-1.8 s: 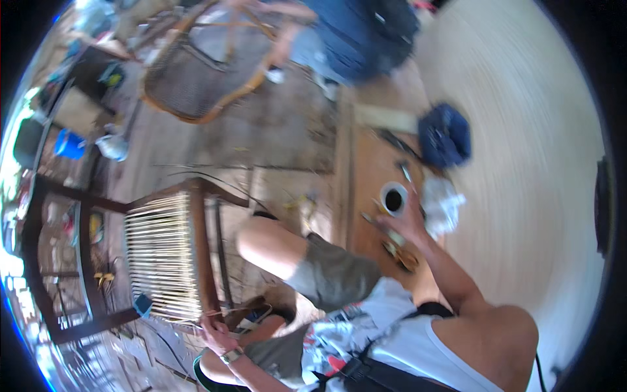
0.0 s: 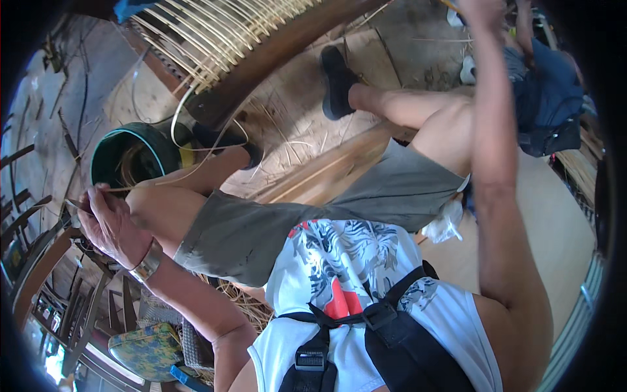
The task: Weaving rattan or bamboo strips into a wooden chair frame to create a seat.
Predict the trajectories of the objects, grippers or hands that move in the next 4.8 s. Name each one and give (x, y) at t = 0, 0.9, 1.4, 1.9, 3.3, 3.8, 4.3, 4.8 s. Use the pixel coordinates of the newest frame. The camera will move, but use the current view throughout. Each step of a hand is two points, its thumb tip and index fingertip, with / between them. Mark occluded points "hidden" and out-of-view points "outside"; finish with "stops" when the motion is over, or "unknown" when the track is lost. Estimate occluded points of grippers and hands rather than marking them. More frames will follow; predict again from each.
snips with yellow and green handles: hidden (389, 84) (389, 84) (410, 74) (319, 215) (324, 245) (468, 239) (434, 224)
small metal blade: (76, 205) hidden hidden hidden (214, 193) (226, 192) (200, 172) (231, 142)
thin rattan strip: (162, 182) (100, 114) (125, 142) (149, 165) (248, 193) (254, 183) (248, 185) (271, 161)
left hand: (92, 188)/(100, 182) (130, 123)/(128, 128) (121, 159)/(108, 156) (162, 165)/(160, 154) (243, 188)/(248, 189) (257, 190)/(260, 190) (231, 166)/(232, 164) (261, 138)/(263, 150)
right hand: outside outside (378, 103)/(378, 109) (400, 76)/(403, 81) (297, 188)/(287, 162) (302, 204)/(306, 189) (433, 220)/(436, 211) (407, 214)/(423, 212)

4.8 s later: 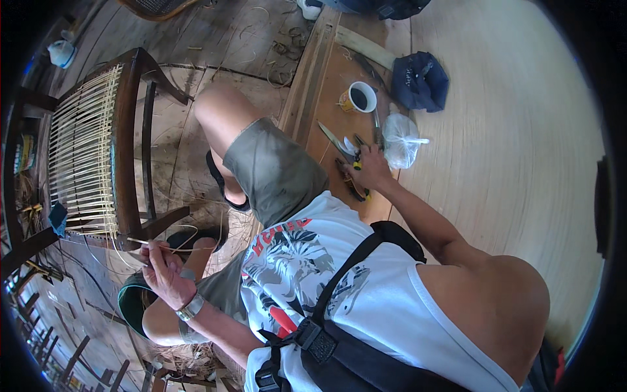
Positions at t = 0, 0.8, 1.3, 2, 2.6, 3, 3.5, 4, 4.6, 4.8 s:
small metal blade: (138, 258) (145, 295) outside (226, 381) (217, 337) (215, 353) (213, 368) (215, 370) (212, 356) (212, 356)
thin rattan strip: (167, 248) (177, 257) (205, 311) (219, 311) (170, 304) (184, 293) (192, 303) (198, 307) (199, 299) (200, 297)
left hand: (149, 243)/(158, 246) (152, 279)/(154, 276) (210, 385)/(211, 385) (221, 371)/(224, 370) (212, 338)/(219, 317) (181, 326)/(182, 319) (206, 360)/(211, 356) (208, 360)/(209, 354) (202, 351)/(209, 343) (203, 351)/(209, 343)
right hand: (347, 169)/(364, 151) (199, 239)/(202, 239) (212, 206)/(212, 201) (222, 204)/(221, 203) (200, 261)/(209, 264) (191, 256)/(198, 255) (175, 227)/(179, 224) (190, 214)/(194, 212) (194, 192)/(198, 189) (196, 182)/(200, 180)

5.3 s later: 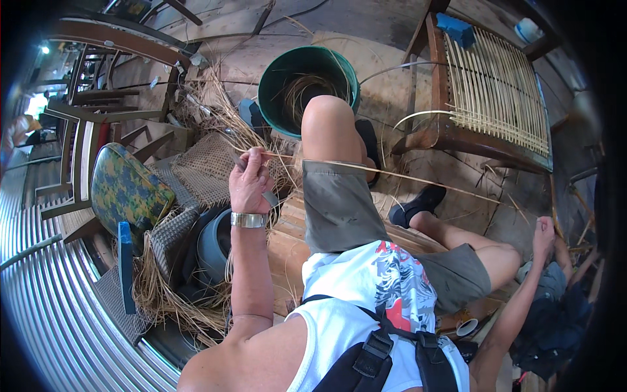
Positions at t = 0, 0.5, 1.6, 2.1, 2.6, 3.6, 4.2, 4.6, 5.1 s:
snips with yellow and green handles: hidden hidden (441, 326) (441, 326) (441, 326) (462, 253) (487, 300) (431, 315) (459, 316)
small metal blade: (241, 164) (303, 132) (444, 186) (485, 213) (429, 207) (420, 208) (410, 194) (433, 196) hidden
thin rattan strip: (382, 172) (350, 149) (452, 213) (438, 197) (424, 181) (429, 190) (432, 192) (443, 186) (453, 201)
left hand: (251, 150)/(259, 150) (328, 126)/(333, 130) (452, 201)/(450, 205) (486, 226)/(478, 227) (429, 225)/(422, 226) (431, 221)/(423, 222) (422, 208)/(418, 209) (443, 209)/(436, 210) (464, 244)/(473, 226)
right hand: (539, 220)/(540, 220) (438, 169)/(438, 153) (455, 224)/(454, 220) (420, 325)/(430, 328) (418, 329)/(427, 328) (459, 263)/(440, 237) (472, 302)/(478, 288) (425, 314)/(443, 316) (466, 242)/(471, 242)

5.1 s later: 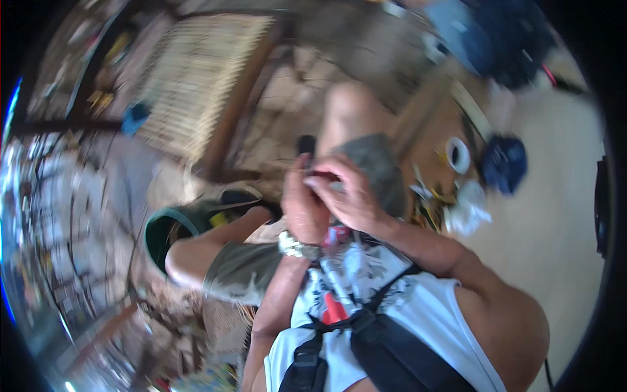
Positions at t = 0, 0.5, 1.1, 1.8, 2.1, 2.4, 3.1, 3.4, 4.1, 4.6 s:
thin rattan strip: (274, 177) (294, 167) (286, 178) (273, 162) (254, 154) (237, 148) (222, 156) (221, 162) (236, 95) (225, 140)
left hand: (321, 177)/(307, 157) (330, 175)/(329, 171) (305, 185)/(305, 187) (257, 193)/(251, 191) (222, 192)/(209, 191) (191, 166)/(196, 169) (197, 161)/(196, 162) (189, 176)/(185, 173) (191, 170)/(191, 174) (181, 165)/(180, 168)
right hand: (311, 183)/(316, 174) (430, 138)/(428, 133) (336, 171)/(333, 159) (303, 173)/(297, 173) (279, 123)/(296, 123) (215, 136)/(209, 124) (192, 147)/(190, 146) (190, 151)/(190, 151) (209, 73)/(187, 64) (202, 133)/(189, 132)

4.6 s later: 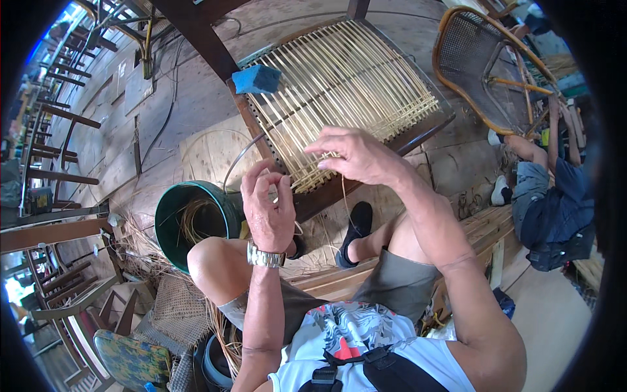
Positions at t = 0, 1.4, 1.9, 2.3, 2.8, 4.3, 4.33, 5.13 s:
thin rattan strip: (344, 191) (338, 211) (321, 232) (329, 243) (334, 250) (322, 251) (322, 251) (325, 255)
left hand: (284, 179)/(279, 179) (305, 229)/(305, 225) (323, 243)/(325, 236) (318, 240)/(322, 234) (327, 255)/(326, 248) (309, 243)/(310, 242) (309, 243)/(309, 242) (306, 248)/(311, 239)
right hand: (325, 163)/(313, 151) (359, 177)/(363, 185) (338, 238)/(331, 231) (331, 248)/(328, 248) (343, 245)/(338, 245) (334, 255)/(336, 250) stops

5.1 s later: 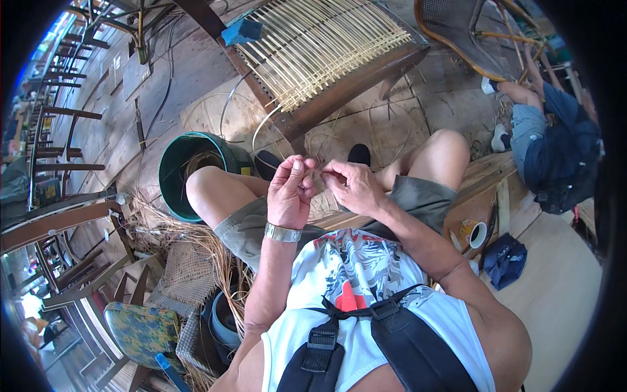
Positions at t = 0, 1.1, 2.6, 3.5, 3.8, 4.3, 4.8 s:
thin rattan strip: (317, 171) (327, 174) (276, 102) (275, 103) (277, 102) (279, 106) (285, 104)
left hand: (297, 162)/(301, 155) (327, 178)/(329, 172) (252, 148)/(252, 143) (271, 111)/(268, 109) (274, 110)/(272, 108) (279, 112)/(277, 108) (280, 107)/(277, 106)
right hand: (328, 173)/(327, 171) (325, 162)/(326, 161) (290, 107)/(283, 92) (284, 98)/(285, 94) (285, 97)/(287, 95) (289, 103)/(282, 98) (289, 101)/(281, 81)

